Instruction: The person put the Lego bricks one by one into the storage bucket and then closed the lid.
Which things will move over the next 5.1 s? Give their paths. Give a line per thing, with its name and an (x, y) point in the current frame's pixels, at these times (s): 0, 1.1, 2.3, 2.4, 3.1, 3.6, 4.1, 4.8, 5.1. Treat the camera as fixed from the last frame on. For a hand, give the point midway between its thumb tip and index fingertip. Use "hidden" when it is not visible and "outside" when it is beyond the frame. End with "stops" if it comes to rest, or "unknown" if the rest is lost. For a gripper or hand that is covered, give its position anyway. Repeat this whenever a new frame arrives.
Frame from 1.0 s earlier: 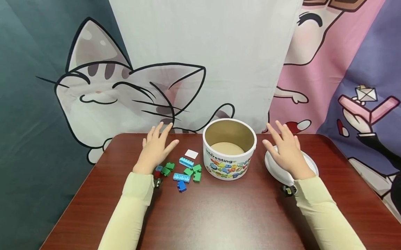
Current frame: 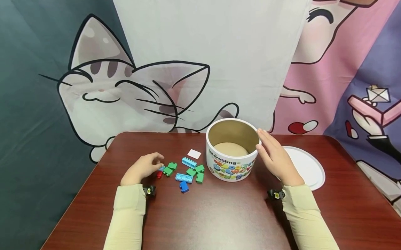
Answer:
small light blue brick: (162, 168) (162, 165) (185, 151) (187, 150) (202, 132) (221, 127) (228, 148) stops
left hand: (162, 164) (162, 166) (183, 150) (184, 149) (199, 133) (220, 127) (221, 126) (194, 145) (176, 152)

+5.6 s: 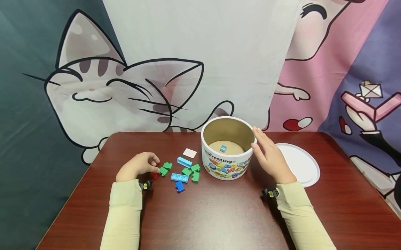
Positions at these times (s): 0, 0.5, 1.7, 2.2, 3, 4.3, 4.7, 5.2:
small red brick: (155, 176) (154, 171) (158, 155) (174, 149) (188, 143) (235, 149) stops
left hand: (157, 169) (154, 175) (160, 159) (173, 149) (186, 143) (205, 129) (195, 137) (179, 155)

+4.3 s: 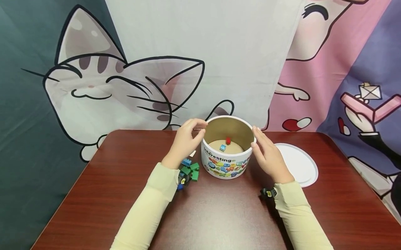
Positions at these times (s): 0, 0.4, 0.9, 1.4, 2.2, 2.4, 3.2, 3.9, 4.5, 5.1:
green brick: (168, 164) (168, 164) (168, 164) (167, 163) (168, 162) (168, 160) (175, 151) (186, 146) (198, 133) (220, 134)
left hand: (205, 128) (195, 136) (178, 153) (169, 162) (170, 163) (170, 162) (177, 152) (188, 146) (199, 134) (220, 126)

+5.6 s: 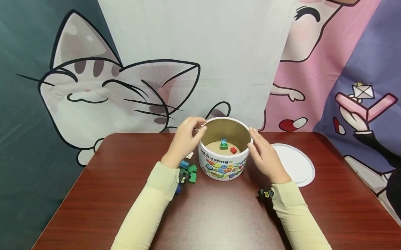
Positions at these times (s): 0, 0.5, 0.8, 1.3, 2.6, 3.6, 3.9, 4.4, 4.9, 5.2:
green brick: (161, 174) (161, 174) (161, 174) (161, 174) (162, 168) (176, 157) (181, 153) (188, 150) (197, 143) (205, 136)
left hand: (205, 126) (186, 145) (175, 156) (163, 165) (161, 170) (176, 158) (181, 155) (189, 151) (197, 144) (206, 137)

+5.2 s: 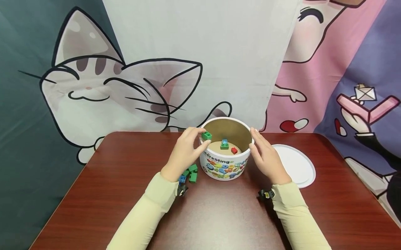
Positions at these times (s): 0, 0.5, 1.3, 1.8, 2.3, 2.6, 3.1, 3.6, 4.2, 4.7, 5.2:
green brick: (207, 136) (216, 132) hidden hidden hidden hidden hidden hidden hidden hidden hidden
long light blue brick: (184, 163) (184, 163) (184, 163) (184, 163) (184, 163) (184, 163) (183, 162) (184, 163) (183, 163) (182, 156) (181, 144)
left hand: (207, 137) (217, 133) (209, 129) (190, 137) (180, 149) (177, 156) (176, 160) (175, 161) (175, 161) (175, 155) (175, 146)

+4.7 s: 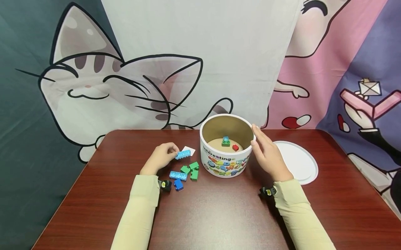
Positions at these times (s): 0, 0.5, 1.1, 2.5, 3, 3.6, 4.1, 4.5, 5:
long light blue brick: (183, 154) (182, 142) (189, 143) (213, 122) (221, 149) stops
left hand: (176, 153) (175, 143) (183, 143) (204, 116) (198, 120) (191, 150) (178, 170) (173, 174) (174, 178)

